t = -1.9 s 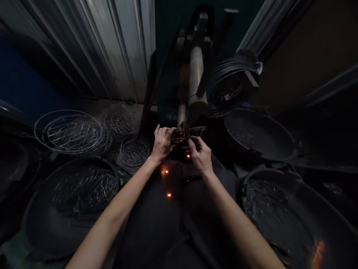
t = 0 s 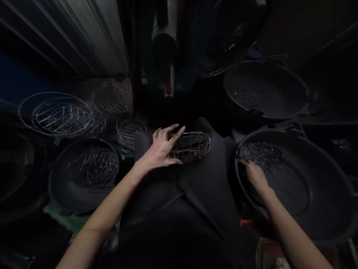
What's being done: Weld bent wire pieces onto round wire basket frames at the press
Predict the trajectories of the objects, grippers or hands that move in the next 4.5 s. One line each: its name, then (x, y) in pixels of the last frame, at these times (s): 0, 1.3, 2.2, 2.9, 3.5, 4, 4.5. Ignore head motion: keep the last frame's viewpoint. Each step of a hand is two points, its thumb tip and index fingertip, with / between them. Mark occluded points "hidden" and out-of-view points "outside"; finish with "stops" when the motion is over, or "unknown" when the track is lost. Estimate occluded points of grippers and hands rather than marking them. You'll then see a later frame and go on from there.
round wire basket frame: (184, 146) (185, 138) (161, 107) (162, 102) (165, 116) (177, 147) (179, 144)
small bent wire piece: hidden (193, 140) (169, 102) (169, 98) hidden hidden hidden
left hand: (184, 158)/(184, 127) (181, 146)/(179, 128) (162, 118)/(161, 100) (164, 111)/(162, 95) (168, 121)/(161, 92) (191, 153)/(193, 116) (164, 157)/(155, 127)
right hand: (246, 167)/(239, 163) (195, 143)/(191, 147) (167, 107)/(167, 111) (168, 101)/(167, 105) (224, 129)/(227, 125) (231, 165)/(230, 164) (244, 174)/(243, 168)

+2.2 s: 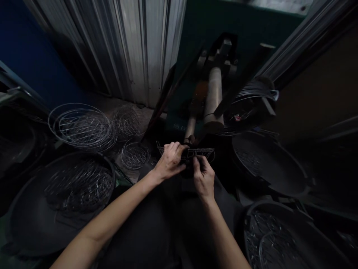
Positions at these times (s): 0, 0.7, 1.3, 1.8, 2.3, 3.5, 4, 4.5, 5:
round wire basket frame: (187, 155) (188, 149) (190, 165) (192, 199) (194, 196) (193, 191) (200, 189) (192, 172) (188, 162)
small bent wire piece: hidden hidden hidden hidden hidden hidden (233, 232) (205, 172) (199, 161)
left hand: (184, 163)/(188, 148) (186, 157)/(189, 143) (191, 170)/(194, 145) (207, 212)/(215, 174) (175, 207)/(173, 169) (183, 194)/(185, 172) (187, 189)/(192, 170) (184, 179)/(190, 163) (181, 170)/(186, 154)
right hand: (195, 158)/(191, 159) (195, 152)/(192, 153) (247, 199)/(246, 193) (239, 236)/(236, 234) (255, 256)/(252, 246) (258, 251)/(259, 255) (234, 228)/(231, 230) (203, 173)/(201, 177) (197, 164)/(195, 168)

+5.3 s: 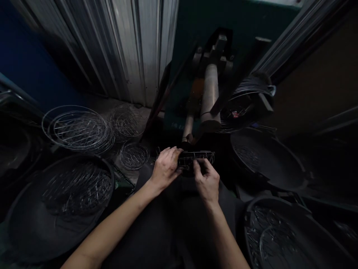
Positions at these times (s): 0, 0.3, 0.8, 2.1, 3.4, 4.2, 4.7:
round wire basket frame: (186, 159) (187, 156) (186, 150) (195, 202) (192, 170) (190, 156) (187, 152)
small bent wire piece: (197, 158) (198, 154) (197, 148) hidden hidden hidden hidden
small bent wire piece: hidden hidden hidden hidden (202, 170) (198, 154) (195, 150)
left hand: (180, 168)/(183, 151) (181, 163)/(185, 148) (178, 157)/(183, 142) (183, 218)/(182, 174) (182, 182)/(192, 160) (181, 164)/(189, 145) (180, 159)/(188, 141)
right hand: (195, 161)/(193, 165) (196, 157)/(194, 161) (194, 152)/(192, 154) unknown

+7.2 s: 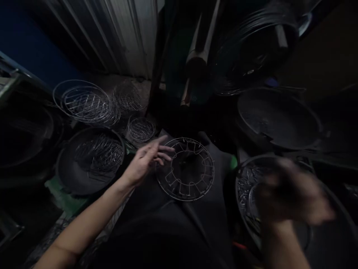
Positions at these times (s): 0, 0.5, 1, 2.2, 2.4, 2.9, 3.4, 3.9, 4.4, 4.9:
left hand: (159, 142)/(166, 137) (162, 151)/(167, 144) (170, 148)/(175, 140) (179, 147)/(180, 134) (181, 149)/(180, 142) (180, 149)/(183, 134) (178, 150)/(178, 126) (178, 149)/(179, 127) (179, 148)/(179, 123) (179, 149)/(181, 125)
right hand: (247, 174)/(235, 155) (220, 165)/(228, 149) (217, 167)/(214, 160) (212, 177)/(222, 167) (212, 178)/(219, 172) (213, 176)/(217, 172) (212, 181)/(220, 177) (207, 187)/(221, 179) (214, 185)/(223, 177) (212, 194)/(218, 195)

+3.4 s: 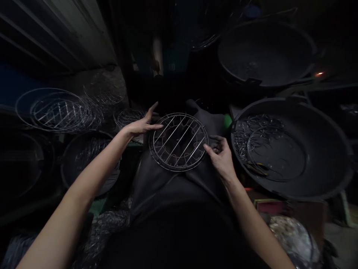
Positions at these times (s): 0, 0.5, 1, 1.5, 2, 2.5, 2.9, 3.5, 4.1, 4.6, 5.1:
round wire basket frame: (178, 143) (179, 142) (178, 143) (180, 141) (179, 142) (178, 143) (178, 144) (175, 148) (176, 147) (176, 147) (170, 148)
round wire grate with parallel bars: (180, 140) (180, 140) (179, 140) (181, 138) (181, 139) (179, 141) (177, 141) (174, 143) (180, 145) (176, 149) (167, 146)
left hand: (163, 128)/(156, 104) (163, 127)/(159, 105) (163, 126)/(157, 101) (164, 127)/(161, 102) (165, 127)/(164, 108) (167, 124)/(162, 108) (168, 125)/(161, 109) (145, 126)/(148, 121) (146, 149)/(147, 145) (149, 145)/(156, 142) (139, 131)/(147, 128)
right hand: (204, 145)/(211, 139) (201, 152)/(214, 141) (206, 148)/(215, 139) (207, 157)/(213, 156) (194, 165)/(192, 164) (193, 166)/(192, 165) (192, 165)/(191, 162) (166, 131)/(165, 132) (166, 135)/(166, 133) (164, 135)/(164, 135) (162, 128)/(160, 132)

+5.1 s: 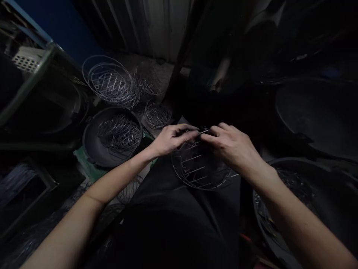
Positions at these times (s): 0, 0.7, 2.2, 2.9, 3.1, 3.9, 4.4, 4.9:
round wire basket frame: (202, 160) (209, 161) (206, 156) (204, 158) (205, 159) (206, 149) (204, 142) (194, 127)
round wire grate with parallel bars: (208, 158) (212, 160) (208, 156) (206, 157) (208, 158) (203, 152) (201, 145) (194, 121)
left hand: (192, 133)/(195, 132) (196, 137)/(200, 129) (196, 138)/(195, 123) (195, 128)/(196, 116) (198, 133)/(200, 120) (188, 137)/(188, 106) (181, 131)/(178, 101) (167, 117)/(154, 100)
right hand: (208, 139)/(202, 142) (246, 156)/(242, 148) (231, 171)/(241, 163) (241, 185)/(245, 180) (241, 183)/(245, 179) (232, 179)/(231, 170) (225, 163)/(230, 154) (226, 116)/(240, 103)

